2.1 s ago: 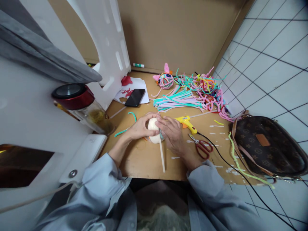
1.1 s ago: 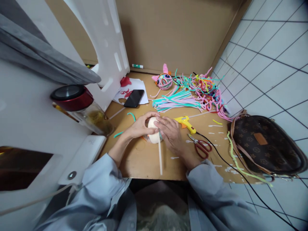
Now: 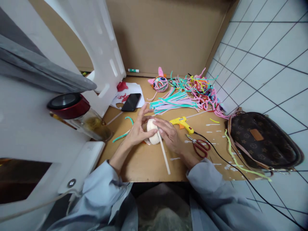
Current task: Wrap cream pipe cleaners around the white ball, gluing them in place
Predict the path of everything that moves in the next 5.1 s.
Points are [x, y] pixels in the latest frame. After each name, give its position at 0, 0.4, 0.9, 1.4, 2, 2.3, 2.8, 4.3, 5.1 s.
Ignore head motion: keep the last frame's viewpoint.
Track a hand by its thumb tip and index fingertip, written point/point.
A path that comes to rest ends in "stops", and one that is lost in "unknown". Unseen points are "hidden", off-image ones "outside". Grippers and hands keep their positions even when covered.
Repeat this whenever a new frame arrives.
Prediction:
cream pipe cleaner: [164, 154] [164, 154] [164, 154] [162, 156] [159, 155] [159, 154] [157, 153] [155, 135] [159, 143]
left hand: [158, 132]/[147, 104] [158, 130]/[157, 120] [157, 130]/[157, 122] [158, 130]/[157, 122] [158, 130]/[156, 124] [157, 130]/[156, 124] [157, 145]/[156, 123] [159, 132]/[157, 120] [161, 137]/[160, 121]
right hand: [160, 130]/[151, 123] [159, 130]/[151, 123] [158, 131]/[150, 123] [158, 131]/[150, 123] [161, 130]/[161, 112] [157, 140]/[158, 115] [152, 145]/[156, 116] [153, 138]/[159, 118] [163, 128]/[159, 122]

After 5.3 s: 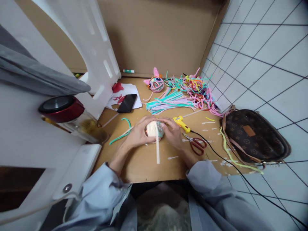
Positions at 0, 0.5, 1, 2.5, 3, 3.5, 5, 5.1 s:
cream pipe cleaner: [158, 146] [157, 146] [153, 148] [150, 134] [142, 123] [143, 123] [145, 126] [145, 126]
yellow hot glue gun: [180, 122] [180, 122] [180, 122] [180, 122] [176, 121] [172, 115] stops
left hand: [158, 138]/[158, 121] [159, 138]/[159, 122] [159, 138]/[159, 121] [156, 132]/[152, 119] stops
right hand: [161, 124]/[157, 121] [157, 124]/[156, 121] [156, 124]/[157, 121] [174, 111]/[173, 111] [176, 125]/[181, 122] [172, 121]/[177, 116] stops

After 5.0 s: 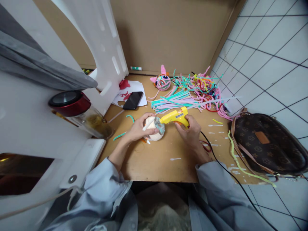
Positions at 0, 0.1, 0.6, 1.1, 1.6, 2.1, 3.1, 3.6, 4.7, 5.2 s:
cream pipe cleaner: [149, 124] [149, 124] [149, 125] [149, 125] [149, 127] [149, 126] [149, 126] [149, 126] [155, 132] [173, 138]
yellow hot glue gun: [177, 116] [177, 115] [177, 115] [177, 116] [177, 115] [177, 116] [177, 116] [180, 114] [183, 122] [183, 122]
right hand: [176, 122]/[181, 118] [176, 122]/[181, 119] [176, 122]/[181, 119] [177, 122]/[181, 119] [177, 121]/[182, 118] [177, 122]/[181, 119] [177, 122]/[181, 118] [179, 120]/[184, 117] [156, 128]/[148, 129] [165, 132]/[159, 131]

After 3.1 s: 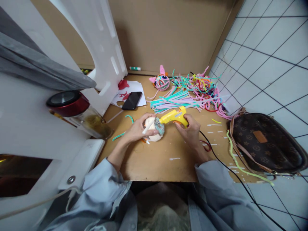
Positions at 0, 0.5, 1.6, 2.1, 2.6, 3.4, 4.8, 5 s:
cream pipe cleaner: [148, 126] [148, 126] [154, 132] [172, 138] [172, 141] stops
yellow hot glue gun: [176, 116] [178, 114] [181, 122] stops
left hand: [158, 133]/[155, 119] [158, 133]/[155, 119] [156, 134]/[156, 121] [158, 134]/[156, 120] [158, 134]/[156, 120] [159, 134]/[156, 120] [157, 126]/[155, 115] [157, 126]/[156, 117]
right hand: [176, 122]/[180, 118] [178, 120]/[183, 116] [154, 128]/[147, 129] [164, 132]/[158, 131] [164, 134]/[157, 134] stops

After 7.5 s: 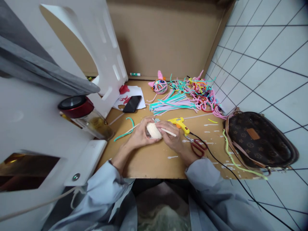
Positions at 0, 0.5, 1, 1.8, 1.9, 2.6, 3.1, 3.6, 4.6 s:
cream pipe cleaner: [167, 132] [166, 132] [168, 132] [168, 133] [168, 133] [168, 133] [155, 122] [154, 121] [152, 120]
yellow hot glue gun: [179, 123] [179, 123] [179, 123] [179, 123] [179, 123] [179, 123] [179, 123] [177, 121] [173, 114]
left hand: [159, 140]/[154, 123] [158, 142]/[156, 123] [158, 143]/[155, 121] [158, 143]/[154, 123] [158, 143]/[155, 123] [158, 142]/[157, 124] [155, 140]/[154, 123] [154, 139]/[152, 122] [152, 139]/[152, 123]
right hand: [161, 129]/[155, 128] [161, 129]/[156, 128] [162, 129]/[157, 128] [162, 129]/[157, 130] [162, 129]/[157, 130] [162, 129]/[156, 129] [173, 121]/[168, 117] [174, 124]/[182, 123] [174, 121]/[177, 114]

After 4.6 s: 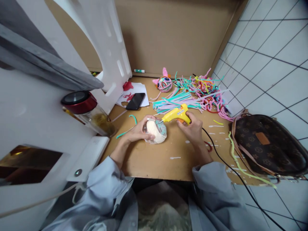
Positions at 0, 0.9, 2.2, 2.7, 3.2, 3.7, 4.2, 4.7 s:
cream pipe cleaner: [155, 119] [156, 120] [156, 120] [156, 120] [155, 120] [155, 121] [158, 123] [162, 125]
yellow hot glue gun: [178, 114] [177, 115] [177, 115] [177, 115] [182, 113] [183, 120] [187, 121] [187, 121]
right hand: [178, 121]/[181, 114] [178, 121]/[181, 116] [178, 121]/[181, 117] [179, 121]/[181, 117] [180, 119]/[184, 116] [181, 122]/[187, 122] [152, 126]/[147, 121] [165, 126]/[162, 127]

